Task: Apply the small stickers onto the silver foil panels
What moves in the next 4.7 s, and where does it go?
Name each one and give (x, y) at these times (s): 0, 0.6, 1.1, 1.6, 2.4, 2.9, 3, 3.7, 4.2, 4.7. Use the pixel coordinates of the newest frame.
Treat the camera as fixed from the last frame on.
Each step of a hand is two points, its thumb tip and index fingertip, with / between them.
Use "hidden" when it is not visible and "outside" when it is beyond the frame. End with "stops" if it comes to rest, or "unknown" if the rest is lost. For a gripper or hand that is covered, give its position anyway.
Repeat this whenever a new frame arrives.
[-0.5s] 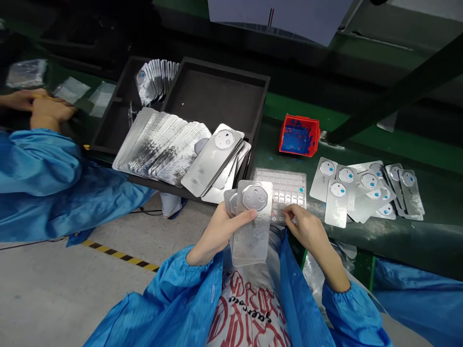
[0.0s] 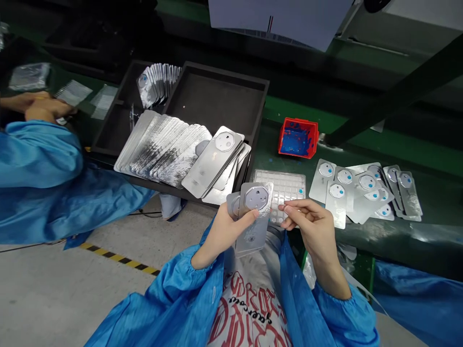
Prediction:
silver foil panel: (253, 216) (258, 200) (261, 202) (240, 160) (213, 164) stops
silver foil panel: (234, 212) (240, 209) (244, 214) (179, 212) (245, 211) (248, 217) (248, 216) (245, 217) (259, 195) (262, 200)
silver foil panel: (378, 126) (378, 126) (378, 126) (378, 126) (378, 126) (378, 126) (378, 126) (328, 95) (321, 95) (342, 101)
left hand: (260, 210)/(252, 210) (265, 209)/(262, 203) (262, 211)/(265, 204) (174, 187)/(179, 181) (251, 198)/(254, 195) (254, 198)/(259, 192) (254, 196)/(258, 191) (247, 192)/(251, 188) (260, 171)/(259, 176) (266, 176)/(265, 181)
right hand: (281, 205)/(283, 204) (266, 199)/(270, 202) (263, 198)/(272, 204) (251, 138)/(263, 147) (264, 193)/(254, 193) (263, 201)/(257, 200) (261, 201)/(255, 205) (317, 113)/(313, 116) (303, 115)/(308, 110) (343, 154)/(330, 140)

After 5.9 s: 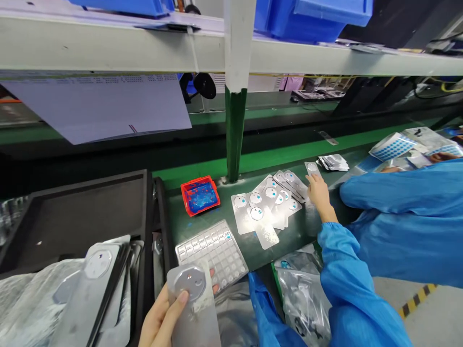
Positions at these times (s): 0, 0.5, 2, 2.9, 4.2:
silver foil panel: (195, 310) (188, 295) (168, 293) (172, 283) (91, 282)
stack of silver foil panels: (103, 294) (103, 294) (103, 294) (103, 294) (109, 283)
silver foil panel: (314, 173) (299, 179) stops
left hand: (189, 278)/(194, 267) (185, 279)/(182, 262) (170, 292)/(174, 273) (174, 292)/(178, 272) (119, 314)/(73, 311)
right hand: (309, 185)/(301, 177) (231, 247)/(223, 244) (168, 280)/(181, 274) (172, 278)/(182, 275) (111, 246)/(123, 229)

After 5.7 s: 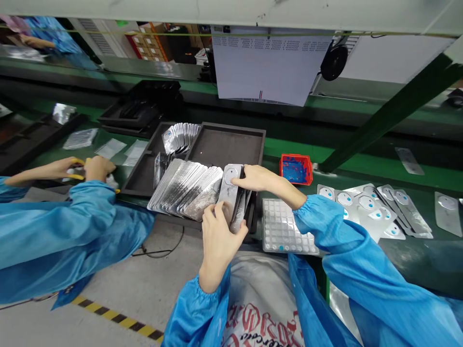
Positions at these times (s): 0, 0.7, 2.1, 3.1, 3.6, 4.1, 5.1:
stack of silver foil panels: (235, 196) (234, 195) (225, 191) hidden hidden hidden hidden
small pile of stickered foil panels: (405, 211) (405, 211) (405, 211) (405, 211) (403, 214) (417, 203) hidden
batch of stickered foil panels: (358, 208) (358, 208) (358, 208) (358, 208) (358, 208) (358, 208) (346, 212)
silver foil panel: (409, 161) (409, 161) (409, 161) (409, 161) (409, 161) (409, 161) (378, 149)
left hand: (236, 220)/(226, 205) (236, 218)/(226, 202) (216, 205)/(213, 192) (230, 207)/(216, 184) (322, 256)/(335, 246) (326, 221)/(324, 206) (329, 218)/(330, 203)
right hand: (230, 182)/(237, 182) (234, 181)/(235, 174) (236, 191)/(222, 169) (339, 214)/(350, 203) (396, 229)/(412, 215) (431, 231)/(418, 215) (337, 156)/(347, 155)

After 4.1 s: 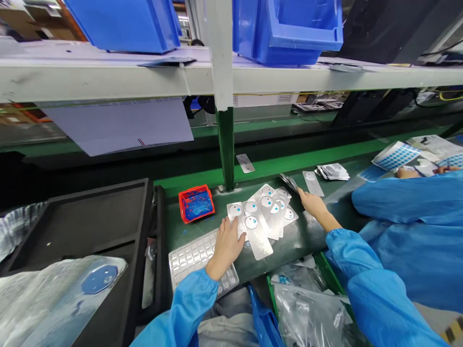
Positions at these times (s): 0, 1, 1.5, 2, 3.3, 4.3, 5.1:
batch of stickered foil panels: (259, 218) (249, 217) (256, 219) (257, 220) (262, 211) (243, 212) (240, 211)
silver foil panel: (245, 163) (238, 161) (249, 162) (312, 182) hidden hidden hidden
left hand: (240, 233)/(237, 218) (247, 225)/(244, 210) (248, 223)/(243, 211) (239, 225)/(232, 213) (253, 216)/(251, 209) (238, 195)/(238, 198) (252, 209)/(248, 193)
right hand: (305, 199)/(298, 190) (233, 168)/(241, 164) (251, 167)/(255, 164) (297, 192)/(303, 190) (255, 221)/(263, 210) (250, 224)/(251, 220) (230, 218)/(234, 212)

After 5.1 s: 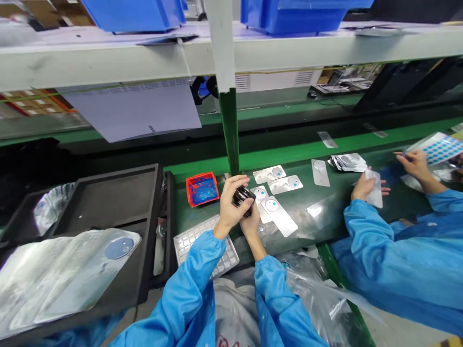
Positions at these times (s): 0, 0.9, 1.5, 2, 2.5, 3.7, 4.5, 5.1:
batch of stickered foil panels: (243, 199) (240, 199) (245, 202) (242, 199) (238, 209) (235, 205) stops
few stickered foil panels: (278, 179) (278, 179) (278, 179) (278, 179) (278, 179) (277, 181) (277, 193) (255, 193)
foil panel with blue sticker: (279, 216) (279, 216) (279, 216) (279, 216) (279, 216) (298, 189) (314, 176) (273, 192)
left hand: (253, 197)/(251, 180) (253, 195)/(245, 187) (259, 204)/(253, 191) (248, 191)/(229, 171) (242, 197)/(232, 184) (270, 183)/(270, 173) (283, 172)/(286, 182) (258, 190)/(258, 197)
right hand: (234, 205)/(239, 200) (235, 206)/(235, 202) (238, 204)/(237, 198) (236, 210)/(241, 196) (253, 211)/(255, 203) (293, 180)/(296, 180) (301, 174)/(305, 175) (269, 187)/(266, 190)

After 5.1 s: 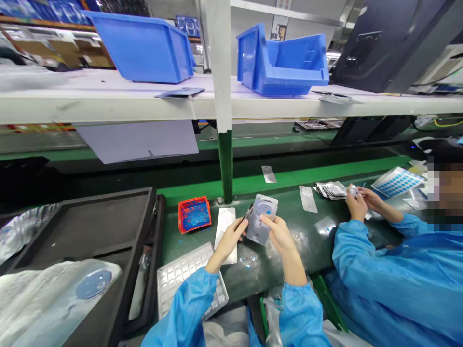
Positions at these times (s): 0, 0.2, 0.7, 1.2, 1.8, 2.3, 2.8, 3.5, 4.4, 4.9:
few stickered foil panels: (246, 218) (233, 211) (222, 238) (204, 248) (208, 271) (138, 307) (134, 311) (123, 319) (163, 285) hidden
silver foil panel: (269, 174) (269, 174) (262, 173) (282, 189) (281, 202) stops
foil panel with blue sticker: (261, 220) (249, 219) (225, 233) (207, 245) (198, 279) (96, 325) (95, 326) (76, 338) (139, 320) (85, 143)
left hand: (249, 215)/(249, 222) (241, 211)/(245, 216) (223, 242)/(218, 226) (198, 244)/(223, 250) (221, 287)/(229, 269) (166, 283)/(194, 297) (167, 288)/(184, 322) (157, 294)/(179, 330) (192, 285)/(195, 280) unknown
right hand: (259, 213)/(256, 215) (247, 213)/(244, 213) (258, 177)/(263, 173) (282, 199)/(283, 191) (200, 267)/(209, 243) (185, 266)/(178, 267) (184, 277)/(173, 279) (185, 273)/(173, 280) (199, 263)/(205, 270) (176, 149)/(191, 133)

